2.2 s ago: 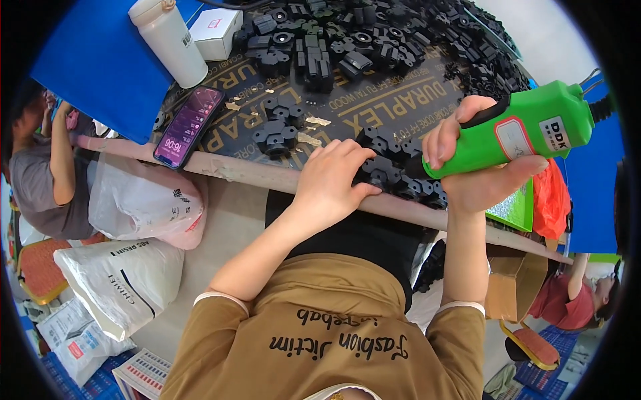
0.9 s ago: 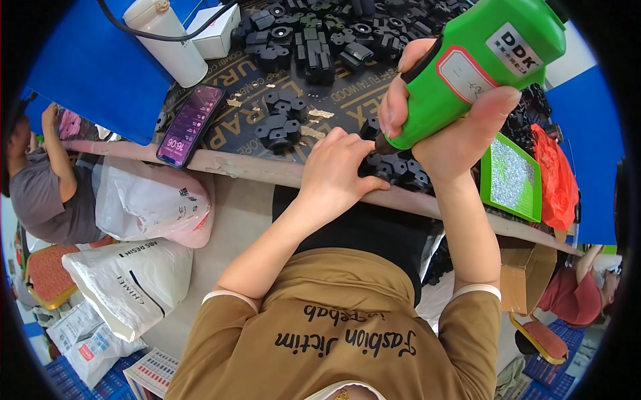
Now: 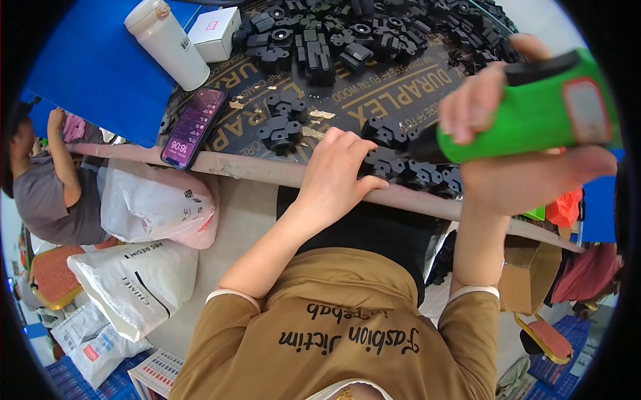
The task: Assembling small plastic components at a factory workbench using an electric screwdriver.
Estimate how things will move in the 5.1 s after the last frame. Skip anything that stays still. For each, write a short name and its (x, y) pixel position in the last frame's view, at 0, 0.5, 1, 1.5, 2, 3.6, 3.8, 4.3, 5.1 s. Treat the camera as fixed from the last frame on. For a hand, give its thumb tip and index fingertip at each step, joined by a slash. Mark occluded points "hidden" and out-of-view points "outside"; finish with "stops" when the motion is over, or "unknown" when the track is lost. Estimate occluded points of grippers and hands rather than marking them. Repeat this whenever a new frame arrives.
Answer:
green electric screwdriver: (526, 112) (556, 134) (539, 135) (514, 117) (501, 109) (454, 76) (458, 72) (563, 166) (552, 166)
black plastic housing: (383, 164) (330, 148) (273, 134) stops
black plastic housing: (381, 132) (381, 132) (387, 165) (387, 166) (387, 166) (387, 167) (389, 166) (353, 143) (316, 129)
left hand: (378, 183)/(369, 149) (347, 155)/(359, 106) (387, 180)/(394, 146) (388, 185)/(396, 149) (389, 185)/(397, 148) (390, 187)/(385, 153) (391, 187)/(387, 151) (358, 160)/(368, 134) (409, 192)/(410, 157)
right hand: (607, 199)/(494, 26) (606, 232)/(539, 74) (595, 193)/(487, 69) (566, 167)/(465, 87) (563, 146)/(454, 89) (531, 103)/(386, 73) (531, 99)/(388, 64) (615, 245)/(555, 116) (585, 235)/(534, 126)

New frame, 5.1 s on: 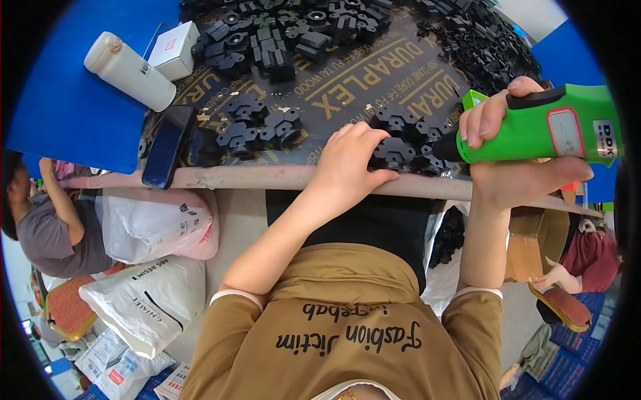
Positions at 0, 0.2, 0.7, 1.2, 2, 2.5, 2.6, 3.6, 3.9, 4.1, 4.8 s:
green electric screwdriver: (541, 126) (539, 121) (522, 107) (518, 102) (516, 103) (529, 90) (514, 80) (471, 64) (462, 57) (512, 68) (553, 110)
black plastic housing: (394, 155) (394, 154) (395, 155) (395, 155) (395, 155) (396, 155) (395, 156) (396, 158) (398, 157) (394, 155) (313, 136)
left hand: (390, 175)/(386, 139) (390, 175)/(385, 139) (390, 176)/(387, 141) (391, 175)/(387, 139) (391, 173)/(386, 139) (392, 174)/(387, 138) (392, 174)/(388, 138) (391, 176)/(384, 145) (393, 177)/(386, 148) (390, 175)/(384, 144) (393, 143)/(398, 103)
right hand: (590, 205)/(511, 81) (590, 198)/(508, 75) (586, 167)/(483, 66) (578, 148)/(472, 72) (576, 150)/(477, 85) (599, 147)/(484, 43) (603, 144)/(466, 31) (553, 103)/(411, 56) (547, 89)/(398, 44) (606, 138)/(464, 2) (608, 173)/(518, 54)

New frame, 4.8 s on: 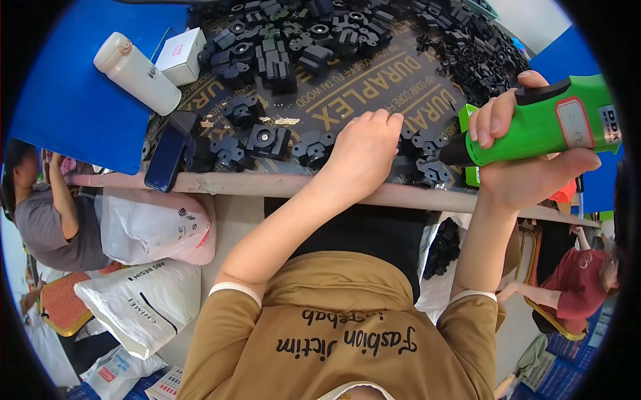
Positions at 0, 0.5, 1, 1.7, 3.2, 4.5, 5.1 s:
green electric screwdriver: (543, 122) (518, 127) (502, 110) (502, 93) (564, 162) (526, 127) (525, 126)
black plastic housing: (401, 135) (389, 167) (390, 166) (391, 167) hidden (337, 148) (337, 148)
black plastic housing: (434, 173) (434, 173) (434, 173) (434, 173) (434, 173) (418, 169) (418, 170)
left hand: (390, 155)/(396, 117) (393, 184)/(395, 148) (392, 185)/(392, 153) (392, 188)/(392, 152) (370, 163)/(382, 131) (413, 186)/(412, 154) (411, 188)/(412, 155)
right hand: (598, 181)/(510, 69) (576, 180)/(482, 78) (559, 144)/(461, 90) (586, 158)/(463, 46) (616, 226)/(563, 100) (575, 167)/(495, 99) (578, 168)/(492, 95)

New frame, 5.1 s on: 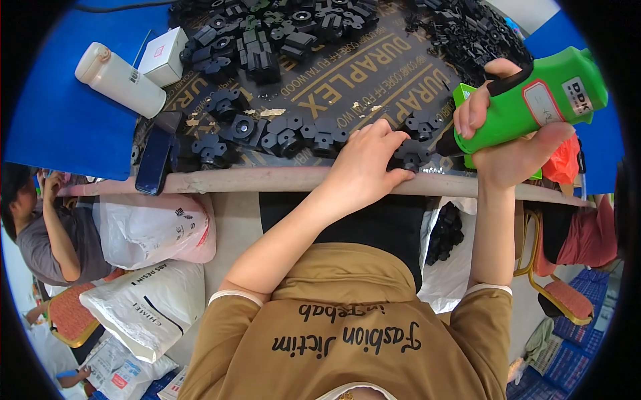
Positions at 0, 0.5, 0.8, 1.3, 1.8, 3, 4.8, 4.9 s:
green electric screwdriver: (526, 103) (514, 92) (501, 85) (491, 76) (558, 114) (559, 143) (514, 81) (508, 76)
black plastic housing: (412, 154) (412, 157) (410, 158) (411, 158) (410, 152) (359, 110) stops
black plastic housing: (424, 124) (424, 124) (424, 124) (424, 124) (424, 124) (391, 155) stops
left hand: (407, 174)/(406, 138) (405, 177)/(406, 141) (406, 176)/(404, 143) (411, 175)/(407, 146) (404, 169)/(412, 135) (389, 175)/(396, 133) (389, 173)/(385, 138) (389, 173)/(385, 137)
right hand: (585, 150)/(487, 71) (586, 157)/(469, 57) (568, 133)/(446, 63) (562, 110)/(435, 63) (608, 178)/(541, 41) (550, 131)/(546, 91) (473, 80)/(453, 28) (466, 79)/(447, 28)

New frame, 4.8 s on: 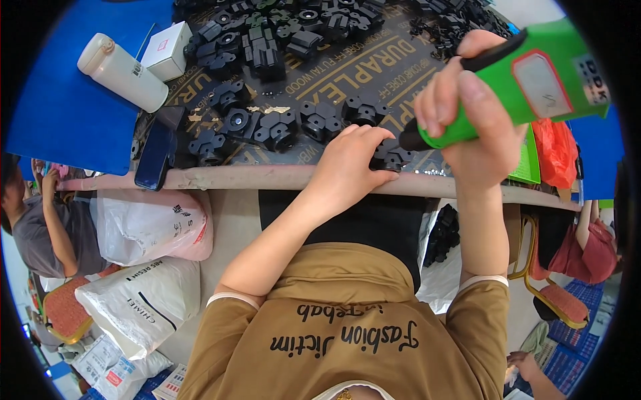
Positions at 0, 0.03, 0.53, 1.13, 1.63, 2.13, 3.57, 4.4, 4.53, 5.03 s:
green electric screwdriver: (516, 88) (511, 82) (471, 65) (467, 74) (527, 45) (507, 32) outside stops
black plastic housing: (322, 121) (322, 121) (322, 121) (322, 121) (322, 121) (322, 121) (331, 121) (326, 110) (342, 132) (422, 214)
black plastic housing: (275, 130) (275, 130) (275, 130) (275, 130) (275, 130) hidden hidden (319, 144) (324, 152) (411, 229)
black plastic housing: (364, 111) (364, 111) (364, 111) (364, 111) (364, 111) (364, 111) (363, 109) (475, 235) hidden hidden
black plastic housing: (392, 155) (391, 155) (392, 158) (391, 159) (392, 155) (393, 153) (376, 140) (481, 244) hidden hidden
left hand: (390, 175)/(387, 139) (390, 175)/(387, 139) (392, 175)/(382, 147) (392, 175)/(384, 147) (392, 176)/(387, 132) (305, 141)/(318, 88) (324, 138)/(323, 116) (332, 123)/(316, 99) (341, 144)/(333, 120) (417, 240)/(415, 192)
right hand: (478, 87)/(461, 36) (472, 85)/(455, 35) (416, 83)/(408, 46) (400, 96)/(401, 63) (487, 48)/(481, 23) (466, 72)/(496, 44) (363, 146)/(358, 94) (475, 252)/(481, 221) (480, 243)/(490, 216) (438, 230)/(430, 188)

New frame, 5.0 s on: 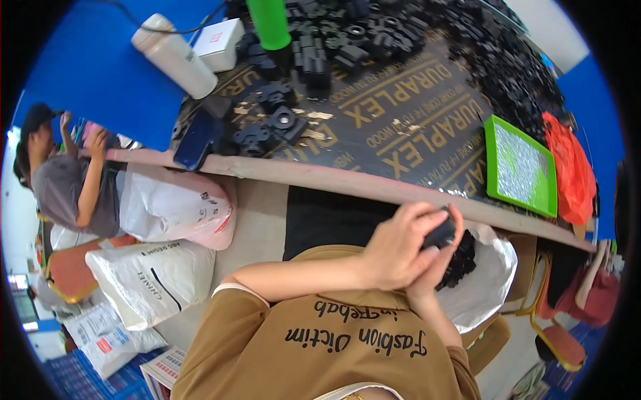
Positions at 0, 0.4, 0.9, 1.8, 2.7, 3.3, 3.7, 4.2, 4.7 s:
green electric screwdriver: (268, 18) (268, 18) (268, 18) (268, 18) (268, 18) (268, 18) (268, 18) (268, 18) outside
black plastic housing: (275, 95) (275, 95) (276, 94) (358, 166) hidden hidden hidden hidden hidden
black plastic housing: (224, 139) (224, 139) (224, 139) (224, 139) (224, 139) (236, 132) (280, 149) (470, 254) hidden
black plastic housing: (252, 138) (252, 138) (279, 158) (351, 214) hidden hidden hidden hidden hidden
black plastic housing: (286, 123) (286, 123) (298, 127) (378, 236) (458, 257) hidden hidden hidden hidden
black plastic housing: (441, 230) (480, 264) hidden hidden hidden hidden hidden hidden hidden
black plastic housing: (429, 241) (471, 274) hidden hidden hidden hidden hidden hidden hidden
left hand: (433, 254)/(437, 208) (336, 178)/(319, 149) (311, 140)/(296, 102) (363, 233)/(378, 198) (437, 282)/(436, 272) (244, 141)/(251, 113) (294, 161)/(285, 135) (366, 190)/(371, 163) (437, 14)/outside
right hand: (454, 246)/(450, 207) (474, 262)/(484, 249) (448, 251)/(449, 247) (434, 246)/(421, 227) (473, 262)/(470, 258) (391, 245)/(385, 242) (380, 239)/(379, 222) (466, 271)/(476, 240) (459, 232)/(459, 224)

